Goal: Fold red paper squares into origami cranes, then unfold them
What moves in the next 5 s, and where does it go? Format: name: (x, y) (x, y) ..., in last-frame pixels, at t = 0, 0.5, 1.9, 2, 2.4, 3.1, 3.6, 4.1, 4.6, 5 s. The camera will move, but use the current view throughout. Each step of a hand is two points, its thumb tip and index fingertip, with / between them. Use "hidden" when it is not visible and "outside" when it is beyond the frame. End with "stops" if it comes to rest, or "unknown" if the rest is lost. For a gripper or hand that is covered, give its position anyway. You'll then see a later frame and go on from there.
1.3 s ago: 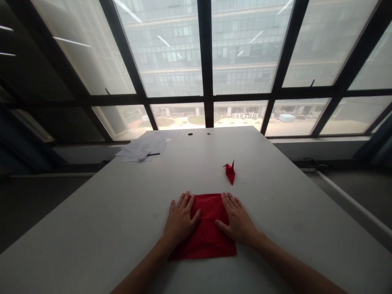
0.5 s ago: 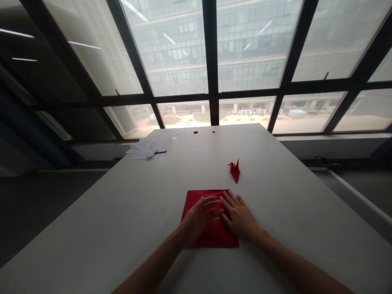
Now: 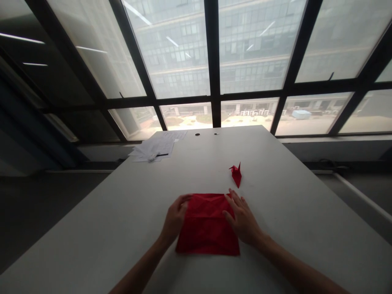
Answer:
flat red paper square: (209, 223) (197, 221) (198, 217) stops
red origami crane paper: (236, 175) (236, 176) (232, 171) (232, 172) (232, 172) (244, 173) (239, 174) (234, 172) (236, 175) (236, 175)
left hand: (189, 203)/(194, 197) (209, 209)/(209, 195) (227, 171)/(224, 168) (228, 172)/(225, 170) (226, 171)/(223, 172) (234, 175)/(233, 177) (238, 177)/(237, 178) (232, 173)/(232, 174) (234, 174)/(231, 175) (237, 178)/(234, 174)
right hand: (227, 208)/(226, 192) (234, 169)/(234, 171) (243, 173)/(244, 173) (243, 173)/(245, 174) (241, 175)/(240, 172) (247, 170)/(245, 171) (242, 172)/(242, 171) (236, 176)/(236, 178) (239, 174)/(240, 174) (239, 174)/(237, 175)

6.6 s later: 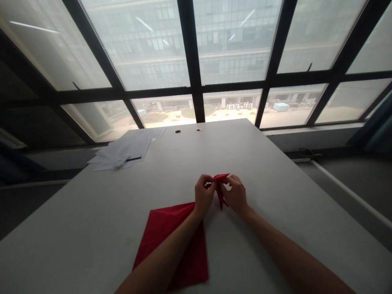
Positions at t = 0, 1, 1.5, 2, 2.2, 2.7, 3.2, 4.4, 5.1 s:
red origami crane paper: (220, 185) (219, 181) (220, 182) (231, 182) (228, 186) (221, 185) (233, 171) (221, 177) (223, 179)
left hand: (216, 181)/(213, 181) (213, 178)/(211, 181) (214, 178)/(214, 178) (223, 183)/(223, 180) (222, 180)/(221, 177) (220, 179)/(218, 176) (214, 175)/(212, 175) (216, 178)/(215, 178) (213, 178)/(211, 176)
right hand: (221, 182)/(222, 184) (229, 176)/(228, 179) (228, 173)/(226, 177) (239, 170)/(239, 174) (238, 166)/(234, 168) (231, 180)/(230, 179) (236, 169)/(237, 171) (227, 179)/(227, 181) (231, 180)/(229, 182)

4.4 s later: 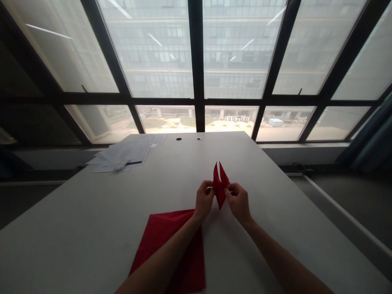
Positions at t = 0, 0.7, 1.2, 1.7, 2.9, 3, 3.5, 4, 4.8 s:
red origami crane paper: (220, 185) (222, 188) (220, 185) (222, 181) (230, 180) (223, 180) (217, 176) (222, 195) (230, 200)
left hand: (215, 186)/(215, 186) (213, 186)/(210, 184) (215, 186)/(220, 187) (213, 184)/(215, 194) (219, 188)/(223, 186) (213, 184)/(216, 190) (203, 181)/(206, 181) (206, 180)/(199, 175) (216, 191)/(219, 190)
right hand: (226, 188)/(226, 189) (230, 189)/(228, 191) (223, 189)/(228, 192) (234, 183)/(231, 186) (236, 182)/(234, 185) (234, 182)/(232, 185) (235, 181)/(233, 184) (237, 189)/(234, 192) (241, 187)/(239, 184)

